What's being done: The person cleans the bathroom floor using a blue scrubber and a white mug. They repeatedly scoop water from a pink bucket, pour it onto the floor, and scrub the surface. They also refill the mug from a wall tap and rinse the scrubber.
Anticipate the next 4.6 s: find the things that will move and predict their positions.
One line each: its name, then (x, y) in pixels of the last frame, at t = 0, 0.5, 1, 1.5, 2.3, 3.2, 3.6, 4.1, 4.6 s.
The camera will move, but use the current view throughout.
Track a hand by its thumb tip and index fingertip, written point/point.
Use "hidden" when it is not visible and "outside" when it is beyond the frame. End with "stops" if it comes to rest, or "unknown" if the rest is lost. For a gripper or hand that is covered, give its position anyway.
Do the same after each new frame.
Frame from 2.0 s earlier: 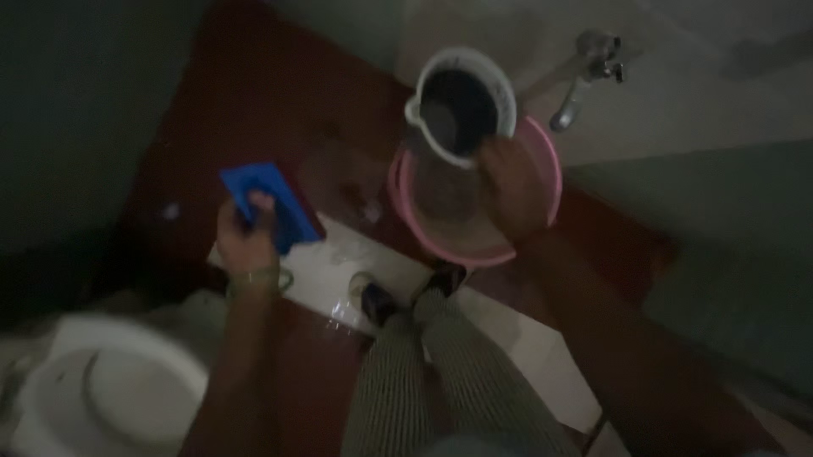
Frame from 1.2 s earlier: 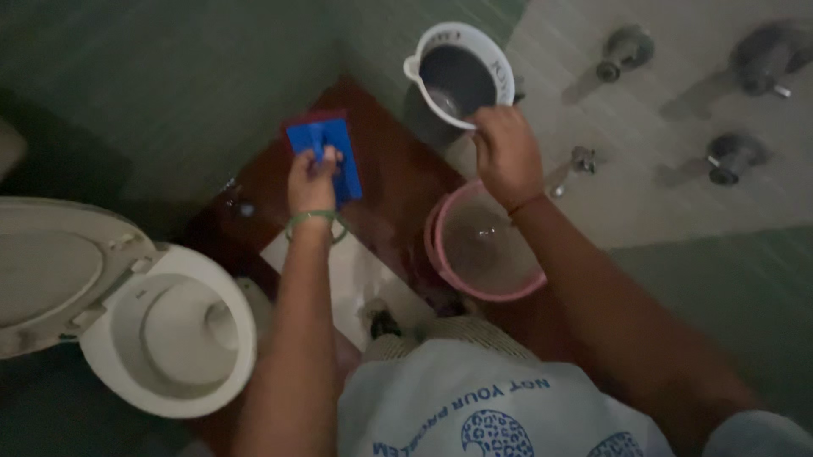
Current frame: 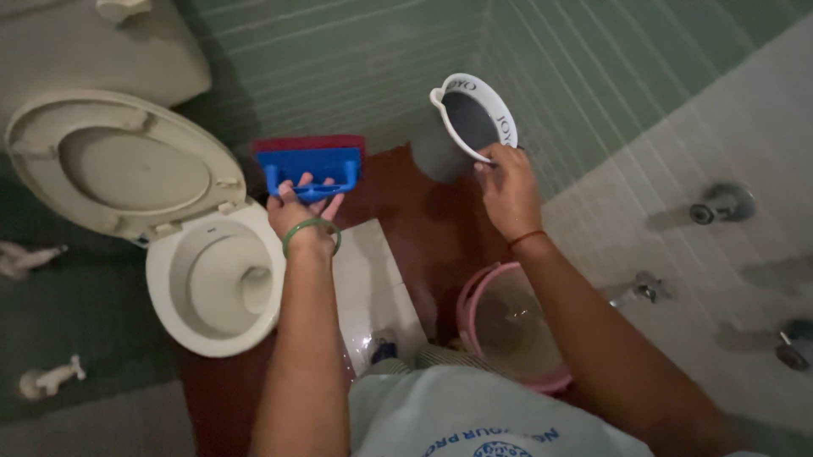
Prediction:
blue scrubber with red pad: (310, 165) (317, 185) (335, 204) (316, 106) (332, 162) (367, 177) (404, 166) (449, 173) (442, 204)
grey mug with white rim: (465, 127) (438, 130) (444, 134) (456, 106) (459, 131) (478, 149) (515, 157) (581, 183) (602, 199)
left hand: (283, 185)/(290, 181) (290, 218)/(300, 208) (293, 197)/(306, 197) (278, 116)/(282, 108) (314, 188)/(310, 162) (347, 207)/(344, 182) (383, 193)/(383, 168) (427, 184)/(431, 167) (434, 203)/(430, 170)
right hand: (481, 166)/(485, 158) (461, 165)/(461, 158) (461, 166)/(463, 159) (474, 146)/(478, 138) (475, 168)/(475, 160) (490, 184)/(488, 175) (524, 194)/(522, 185) (580, 219)/(582, 212) (600, 232)/(603, 224)

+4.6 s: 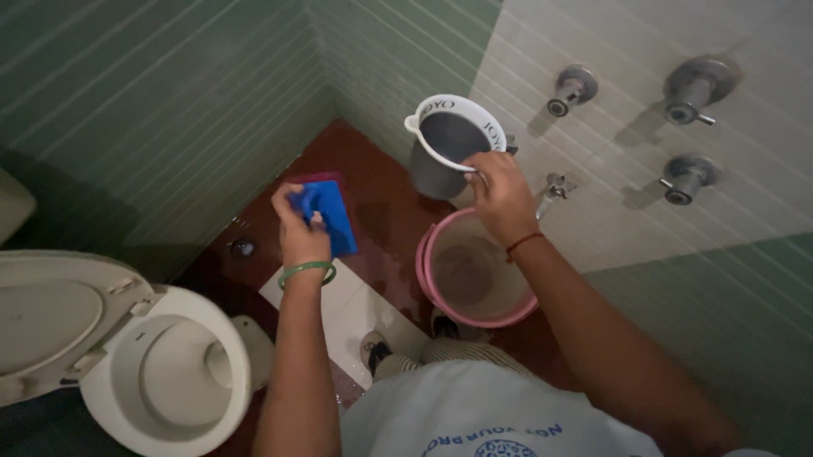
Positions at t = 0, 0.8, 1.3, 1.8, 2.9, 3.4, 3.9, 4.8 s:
blue scrubber with red pad: (323, 215) (237, 247) (170, 200) (75, 134) (14, 43) outside (178, 279) (117, 286)
grey mug with white rim: (455, 143) (428, 128) (404, 95) (403, 135) (394, 129) (389, 133) (369, 152) (334, 152)
left hand: (316, 217)/(293, 189) (202, 239)/(203, 229) outside (46, 148)/(41, 145) (32, 92)/outside outside (130, 272)/(127, 263) (72, 324)/(76, 314)
right hand: (468, 174)/(467, 166) (449, 159)/(447, 149) (429, 138)/(429, 128) (428, 166)/(422, 157) (419, 163)/(415, 155) (416, 165)/(409, 157) (395, 177)/(389, 169) (369, 183)/(360, 176)

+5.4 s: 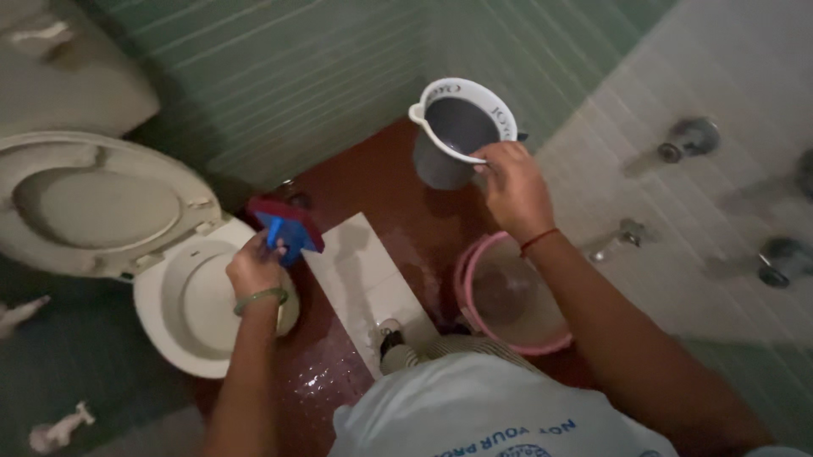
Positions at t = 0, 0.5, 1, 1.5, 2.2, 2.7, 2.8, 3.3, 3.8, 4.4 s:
blue scrubber with red pad: (286, 227) (327, 203) (420, 208) (481, 209) (407, 202) (408, 204) (407, 205) (381, 211) (382, 217) (385, 200)
grey mug with white rim: (460, 131) (496, 149) (585, 205) (616, 240) (538, 189) (493, 174) (480, 176) (442, 178) (433, 189) (439, 167)
left hand: (271, 248)/(268, 231) (319, 222)/(311, 204) (413, 216)/(407, 204) (471, 202)/(469, 181) (473, 193)/(452, 198) (459, 196)/(452, 212) (455, 197)/(447, 210) (424, 201)/(417, 216) (420, 211)/(413, 226) (420, 188)/(415, 200)
right hand: (482, 168)/(478, 158) (508, 187)/(506, 178) (584, 249)/(585, 235) (615, 278)/(618, 267) (554, 232)/(545, 221) (518, 222)/(504, 207) (524, 222)/(519, 193) (655, 256)/(664, 242) (617, 236)/(632, 235) (623, 262)/(645, 237)

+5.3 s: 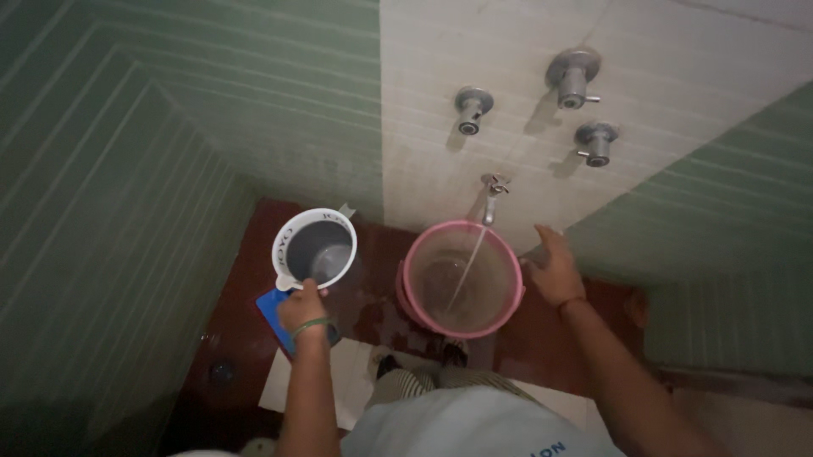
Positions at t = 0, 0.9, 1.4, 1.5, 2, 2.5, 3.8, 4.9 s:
blue scrubber with red pad: (280, 317) (325, 268) (338, 254) (337, 253) (332, 247) (344, 240) (292, 239) (328, 251)
grey mug with white rim: (316, 250) (378, 210) (396, 204) (396, 204) (388, 198) (401, 197) (477, 190) (479, 249)
left hand: (310, 282)/(323, 292) (367, 237)/(373, 248) (380, 230)/(384, 244) (380, 228)/(383, 242) (375, 220)/(378, 234) (387, 217)/(389, 231) (322, 233)/(327, 232) (338, 269)/(343, 268)
right hand: (525, 262)/(538, 225) (533, 228)/(559, 183) (523, 209)/(548, 170) (521, 203)/(543, 164) (519, 196)/(539, 157) (505, 195)/(520, 157) (514, 188)/(510, 192) (496, 250)/(499, 261)

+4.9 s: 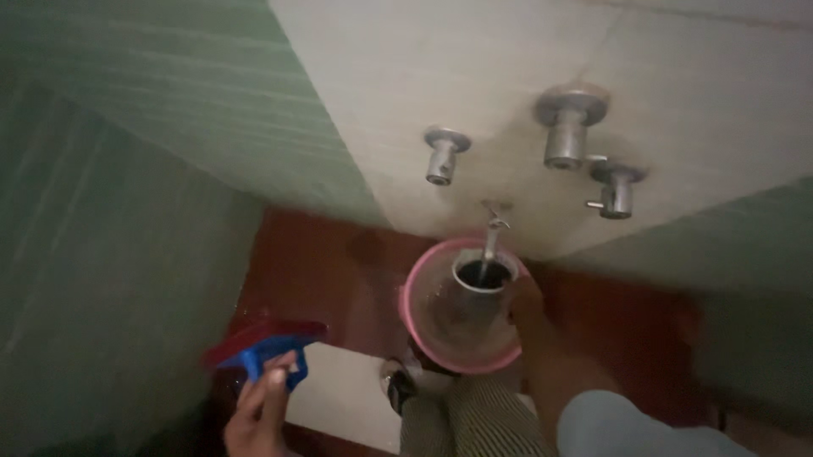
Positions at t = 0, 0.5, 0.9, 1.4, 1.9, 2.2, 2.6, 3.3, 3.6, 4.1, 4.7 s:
blue scrubber with red pad: (267, 349) (293, 335) (315, 340) (312, 335) (308, 334) (305, 331) (303, 312) (349, 292) (359, 276) (362, 268) (348, 281)
grey mug with white rim: (484, 278) (491, 275) (489, 267) (489, 265) (496, 262) (495, 259) (488, 245) stops
left hand: (276, 374)/(288, 364) (316, 362)/(314, 339) (333, 369)/(344, 354) (338, 364)/(349, 354) (335, 362)/(348, 353) (329, 359)/(344, 351) (330, 344)/(343, 333) (360, 328)/(367, 323) (364, 315)/(378, 309) (368, 308)/(364, 299) (332, 307)/(327, 296)
right hand: (504, 280)/(507, 292) (504, 285)/(507, 289) (509, 276)/(505, 287) (509, 278)/(506, 287) (516, 278)/(515, 287) (515, 275)/(514, 286) (505, 263)/(505, 275) (504, 268)/(502, 258) (501, 267)/(502, 256) (504, 272)/(505, 255) (503, 268)/(505, 268)

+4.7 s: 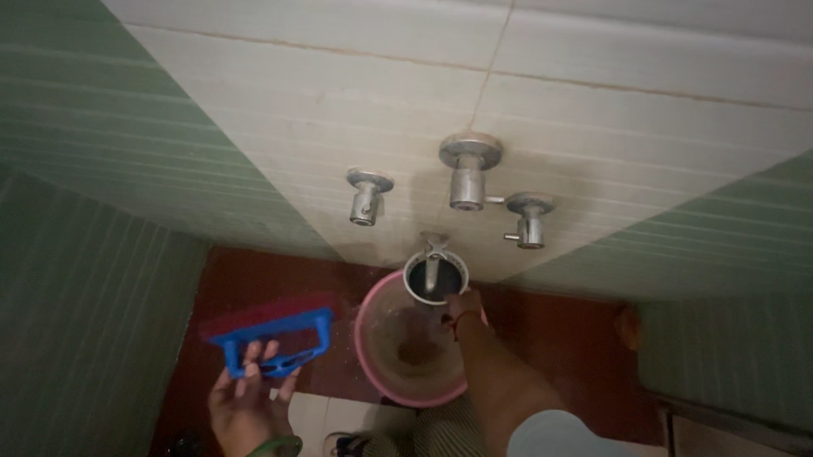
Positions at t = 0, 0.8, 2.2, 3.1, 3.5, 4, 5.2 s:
blue scrubber with red pad: (269, 334) (270, 342) (308, 287) (337, 292) (338, 303) (331, 318) (263, 372)
grey mug with white rim: (434, 278) (441, 284) (419, 290) (434, 302) (434, 312) (435, 311) (443, 342)
left hand: (251, 365)/(246, 353) (262, 367)/(251, 355) (311, 305)/(282, 294) (340, 308)/(319, 296) (343, 321)/(323, 309) (335, 334)/(316, 322) (273, 387)/(252, 381)
right hand: (447, 299)/(449, 298) (453, 304)/(454, 305) (431, 308)/(441, 307) (447, 325)/(458, 322) (447, 331)/(454, 334) (448, 334)/(458, 331) (465, 356)/(468, 359)

